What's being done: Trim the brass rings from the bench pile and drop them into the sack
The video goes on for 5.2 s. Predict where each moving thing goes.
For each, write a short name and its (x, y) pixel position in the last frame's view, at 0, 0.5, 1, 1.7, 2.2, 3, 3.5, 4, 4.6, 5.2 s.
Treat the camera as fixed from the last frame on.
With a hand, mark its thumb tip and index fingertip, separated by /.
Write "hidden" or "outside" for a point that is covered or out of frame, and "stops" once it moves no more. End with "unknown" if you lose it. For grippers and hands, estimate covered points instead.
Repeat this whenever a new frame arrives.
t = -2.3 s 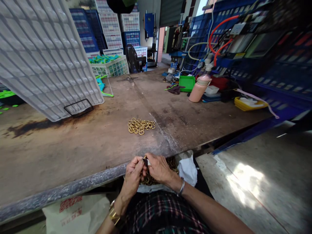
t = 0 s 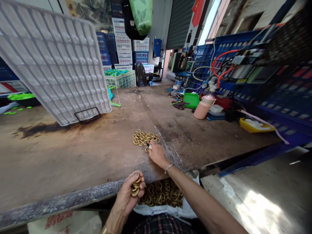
small trimming knife: (149, 146) (157, 157) (156, 161) (150, 170) (149, 172) (155, 150) (159, 139) (158, 152) (155, 156) (155, 156)
handful of brass rings: (136, 187) (141, 174) (144, 181) (143, 183) (143, 185) (145, 189) (138, 178) (139, 165) (140, 168) (144, 178)
brass ring: (147, 150) (150, 166) (147, 167) (146, 168) (146, 169) (149, 172) hidden hidden hidden hidden
left hand: (140, 174)/(140, 174) (149, 171)/(148, 164) (147, 168)/(148, 173) (145, 168)/(146, 174) (145, 169)/(145, 177) (146, 172)/(148, 182) (143, 166)/(143, 166) (146, 162)/(146, 157) (147, 161)/(148, 166) (148, 163)/(150, 167)
right hand: (150, 148)/(150, 146) (153, 163)/(152, 160) (148, 164)/(149, 168) (151, 171)/(147, 173) (152, 174)/(148, 171) (158, 153)/(156, 150) (160, 141)/(159, 139) (154, 157)/(153, 158) (148, 158)/(151, 165) (149, 157)/(149, 165)

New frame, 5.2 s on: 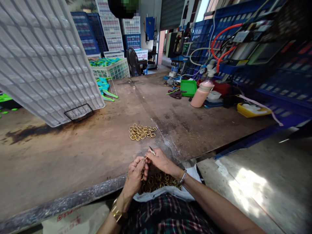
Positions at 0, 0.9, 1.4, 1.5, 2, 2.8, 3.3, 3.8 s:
small trimming knife: (152, 151) (154, 144) (155, 135) (155, 138) (152, 156) (150, 154) (150, 155) (151, 158)
handful of brass rings: (142, 174) (145, 179) (140, 171) (140, 170) (136, 164) (135, 166) (140, 176) (139, 174)
brass ring: hidden hidden hidden (152, 139) (146, 160) (143, 161) (143, 159) (142, 158)
left hand: (145, 159)/(148, 163) (147, 162)/(149, 166) (145, 161)/(144, 161) (145, 161)/(143, 161) (144, 158)/(145, 163) (143, 160)/(144, 162) (142, 160)/(144, 164) (141, 159)/(142, 165)
right hand: (146, 153)/(147, 160) (158, 146)/(156, 144) (156, 136)/(154, 134) (155, 140)/(153, 139) (148, 158)/(146, 160) (145, 156)/(147, 164) (144, 157)/(145, 162) (147, 157)/(145, 160)

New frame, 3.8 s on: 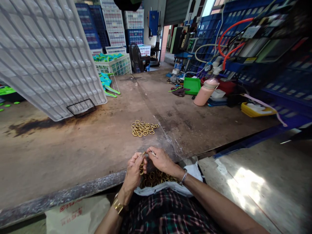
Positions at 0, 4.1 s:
small trimming knife: (153, 153) (167, 160)
right hand: (149, 153)/(147, 156) (160, 159)/(158, 164)

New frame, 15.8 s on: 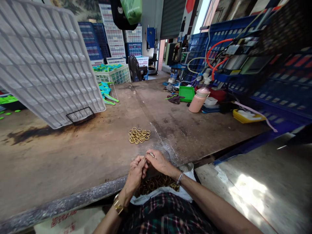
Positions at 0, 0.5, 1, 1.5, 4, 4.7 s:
small trimming knife: (152, 155) (150, 159) (148, 160) (147, 155) (157, 148) (149, 158)
handful of brass rings: (143, 171) (143, 169) (143, 171) (143, 172) hidden (145, 165)
left hand: (146, 158)/(147, 163) (146, 157)/(146, 163) (145, 157)/(146, 164) (147, 159)/(147, 166) (155, 153)/(153, 160) (147, 153)/(148, 159)
right hand: (147, 154)/(148, 160) (151, 159)/(148, 160) (151, 161)/(148, 160) (153, 156)/(150, 155) (151, 150)/(150, 153) (151, 158)/(148, 158)

